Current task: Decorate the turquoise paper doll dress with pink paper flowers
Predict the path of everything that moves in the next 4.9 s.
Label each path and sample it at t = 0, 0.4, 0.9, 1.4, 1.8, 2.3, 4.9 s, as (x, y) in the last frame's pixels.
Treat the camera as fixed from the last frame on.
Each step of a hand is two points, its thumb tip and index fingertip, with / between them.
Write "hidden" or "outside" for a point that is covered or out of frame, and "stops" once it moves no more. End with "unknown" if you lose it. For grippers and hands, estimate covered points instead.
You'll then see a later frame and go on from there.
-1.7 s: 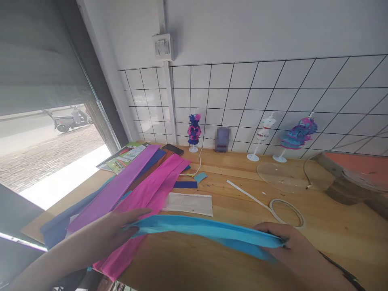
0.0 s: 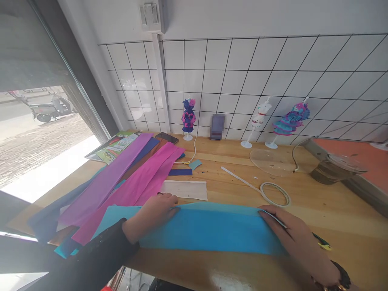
turquoise crepe paper sheet: (197, 229) (211, 235) (207, 233) (204, 236) (202, 235) (204, 232) (199, 235)
left hand: (177, 207)/(175, 207) (160, 205)/(166, 206) (150, 205)/(155, 207) (140, 210)/(144, 212) (146, 210)/(153, 205) (149, 204)/(149, 211) (115, 221)/(135, 219)
right hand: (264, 216)/(258, 213) (288, 225)/(278, 221) (282, 218)/(277, 218) (279, 217)/(273, 217) (274, 214)/(270, 215) (278, 219)/(275, 219) (285, 234)/(274, 232)

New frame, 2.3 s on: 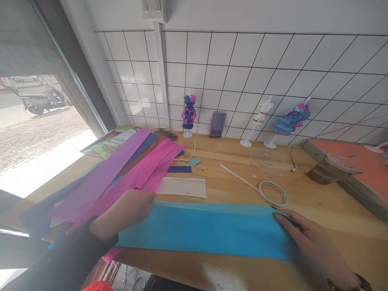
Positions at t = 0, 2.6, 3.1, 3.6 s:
turquoise crepe paper sheet: (203, 230) (198, 232) (199, 233) (193, 231)
left hand: (147, 201)/(148, 207) (112, 217)/(133, 216) (129, 204)/(131, 200) (129, 197)/(126, 203)
right hand: (277, 218)/(273, 217) (282, 232)/(271, 230) (275, 228)/(269, 221) (271, 225)/(266, 223)

